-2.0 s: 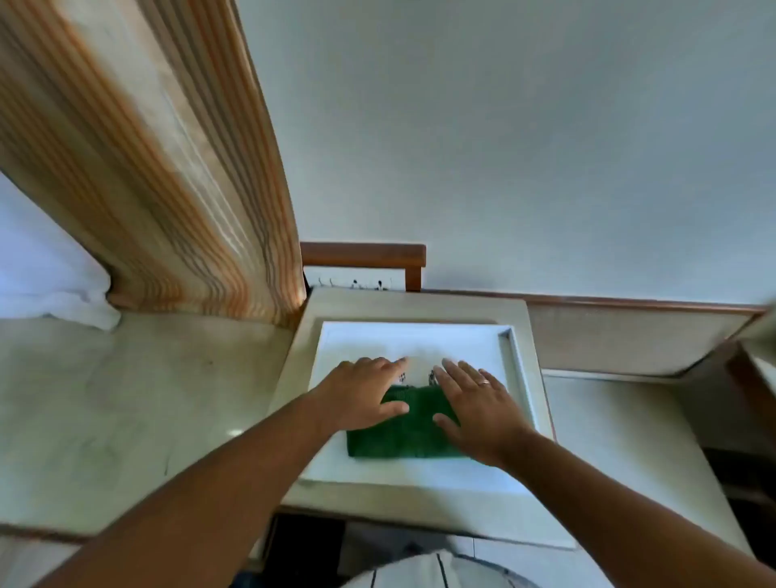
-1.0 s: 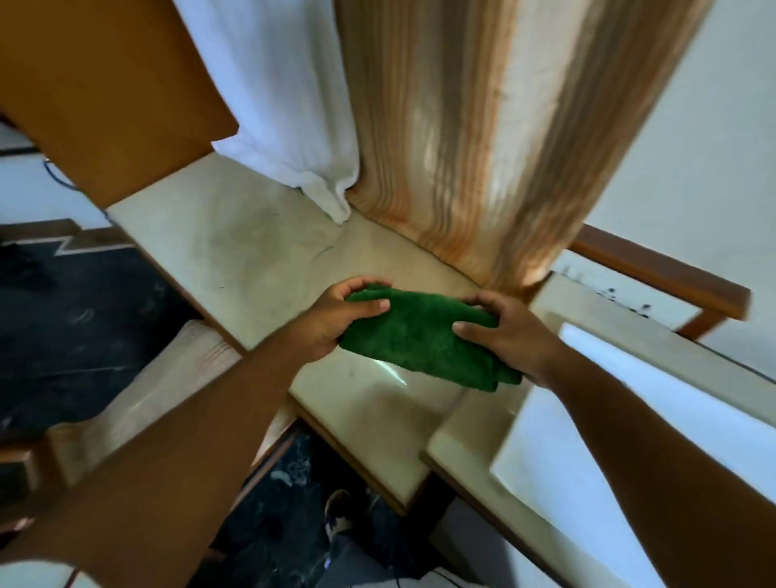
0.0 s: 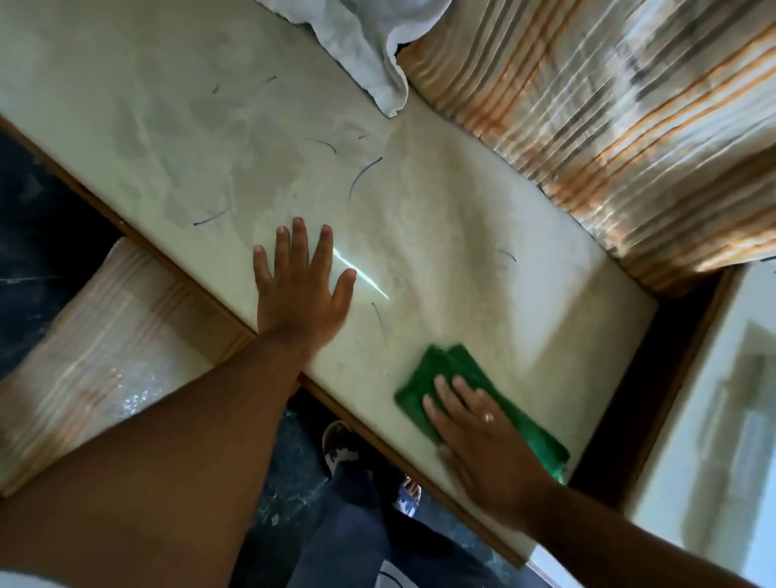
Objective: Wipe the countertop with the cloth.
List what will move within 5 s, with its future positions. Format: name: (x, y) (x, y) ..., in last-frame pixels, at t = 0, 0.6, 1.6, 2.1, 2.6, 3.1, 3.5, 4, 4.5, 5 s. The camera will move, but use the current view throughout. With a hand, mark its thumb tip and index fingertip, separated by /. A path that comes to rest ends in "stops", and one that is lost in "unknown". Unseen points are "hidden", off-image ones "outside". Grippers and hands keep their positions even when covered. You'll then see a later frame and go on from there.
green cloth: (483, 412) (460, 396) (496, 300) (502, 290) (512, 284) (393, 258) (365, 274) (386, 277) (504, 277) (456, 245)
left hand: (347, 271)/(320, 228) (346, 269)/(321, 228) (310, 243)/(295, 201) (269, 203)/(252, 165) (268, 200)/(254, 165) stops
right hand: (440, 439)/(427, 393) (432, 364)/(431, 341) (509, 265)/(523, 248) (517, 253)/(533, 236) (531, 245)/(544, 227) (377, 225)/(380, 196) (347, 238)/(344, 218) (373, 243)/(377, 222) (515, 236)/(523, 214) (450, 196)/(463, 184)

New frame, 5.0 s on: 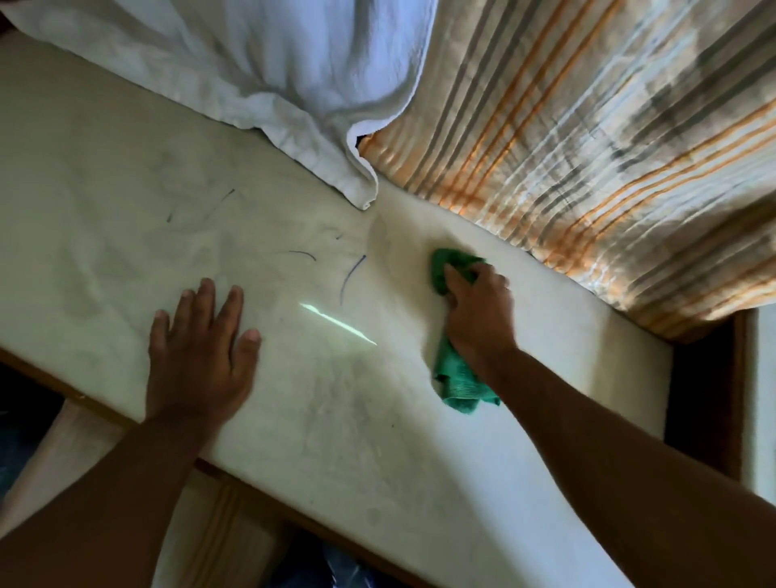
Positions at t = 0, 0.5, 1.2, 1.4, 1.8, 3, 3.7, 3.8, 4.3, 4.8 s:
green cloth: (462, 333) (379, 292) (330, 357) (368, 270) (324, 275) (227, 370) (257, 228) (251, 218) (203, 217) (201, 221)
left hand: (249, 332)/(229, 292) (249, 332)/(230, 293) (123, 253)/(98, 220) (101, 250)/(72, 222) (97, 250)/(74, 221) (99, 248)/(72, 219) (96, 245)/(77, 218) (95, 244)/(76, 218) (77, 239)/(72, 217) (79, 241)/(71, 216)
right hand: (445, 283)/(454, 265) (355, 240)/(356, 219) (303, 318)/(301, 291) (360, 222)/(360, 198) (308, 234)/(304, 209) (189, 332)/(191, 320) (223, 190)/(220, 167) (222, 172)/(218, 151) (173, 197)/(166, 159) (169, 196)/(152, 169)

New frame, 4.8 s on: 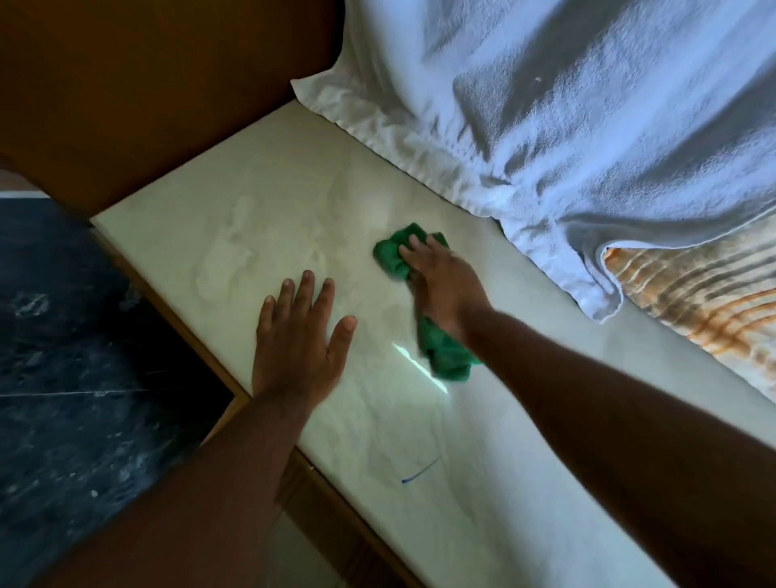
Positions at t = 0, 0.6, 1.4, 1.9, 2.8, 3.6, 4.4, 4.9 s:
green cloth: (430, 303) (463, 319) (450, 561) (480, 579) (658, 422) outside outside outside
left hand: (346, 315)/(326, 279) (348, 316)/(325, 280) (355, 323)/(326, 284) (354, 320)/(325, 283) (547, 442)/(517, 377) (573, 471)/(539, 403) (577, 478)/(539, 406) outside/(694, 578)
right hand: (410, 275)/(398, 245) (452, 281)/(442, 254) (450, 568)/(403, 509) outside/(420, 528) (653, 387)/(652, 345) outside outside outside

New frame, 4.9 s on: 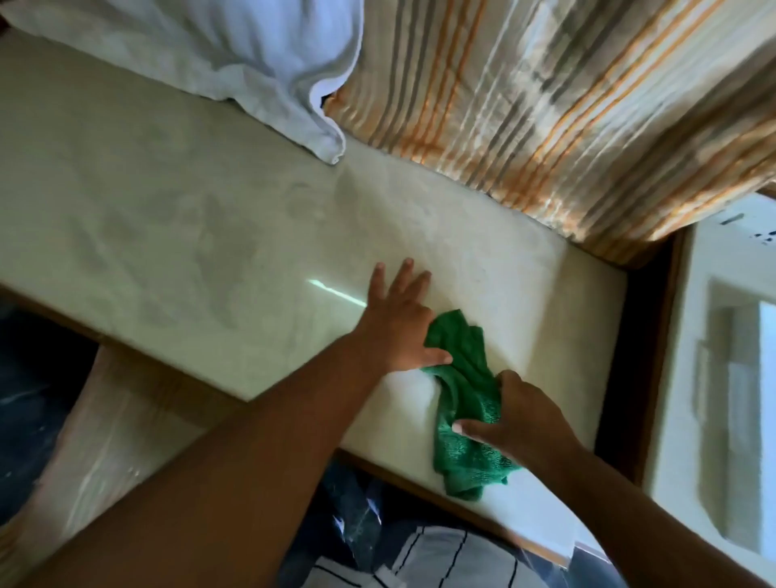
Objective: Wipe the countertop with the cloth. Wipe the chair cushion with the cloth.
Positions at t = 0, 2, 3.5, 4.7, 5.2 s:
green cloth: (466, 406) (171, 522) (226, 567) (140, 407) (180, 359)
left hand: (447, 355)/(420, 324) (78, 457)/(59, 434) (84, 509)/(50, 494) (76, 508)/(52, 491) (102, 426)/(86, 405)
right hand: (450, 426)/(492, 402) (170, 535)/(152, 550) (239, 574)/outside (124, 413)/(100, 402) (165, 355)/(158, 336)

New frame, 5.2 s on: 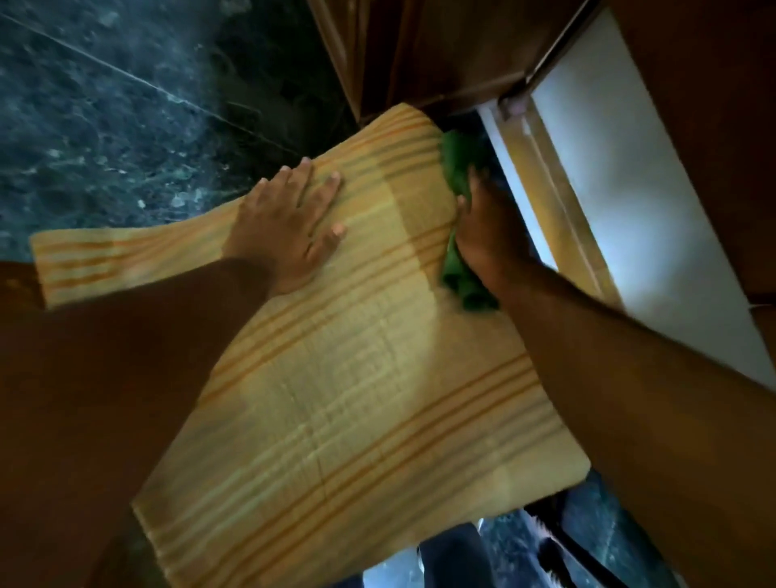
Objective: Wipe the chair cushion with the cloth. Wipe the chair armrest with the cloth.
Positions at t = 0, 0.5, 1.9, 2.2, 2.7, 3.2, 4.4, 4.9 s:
green cloth: (470, 221) (364, 418) (385, 566) hidden hidden hidden hidden hidden
left hand: (339, 223)/(329, 175) (330, 227)/(325, 179) (309, 562)/(308, 470) unknown
right hand: (466, 200)/(474, 166) (344, 421)/(316, 394) outside/(458, 546) unknown

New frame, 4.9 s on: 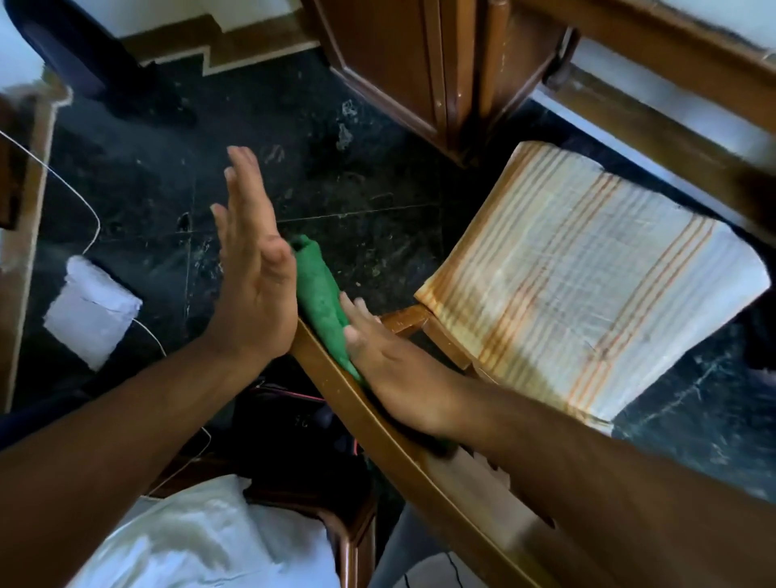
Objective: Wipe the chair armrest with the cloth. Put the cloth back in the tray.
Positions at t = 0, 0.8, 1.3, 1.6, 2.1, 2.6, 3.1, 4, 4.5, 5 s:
green cloth: (339, 327) (356, 351) (377, 434) (402, 463) (324, 369) (455, 511) (399, 452) outside outside hidden
right hand: (350, 337)/(341, 304) (364, 354)/(341, 334) (309, 440)/(349, 347) (495, 499)/(516, 422) (673, 567)/(601, 430) outside/(732, 497) outside/(732, 509) outside outside unknown

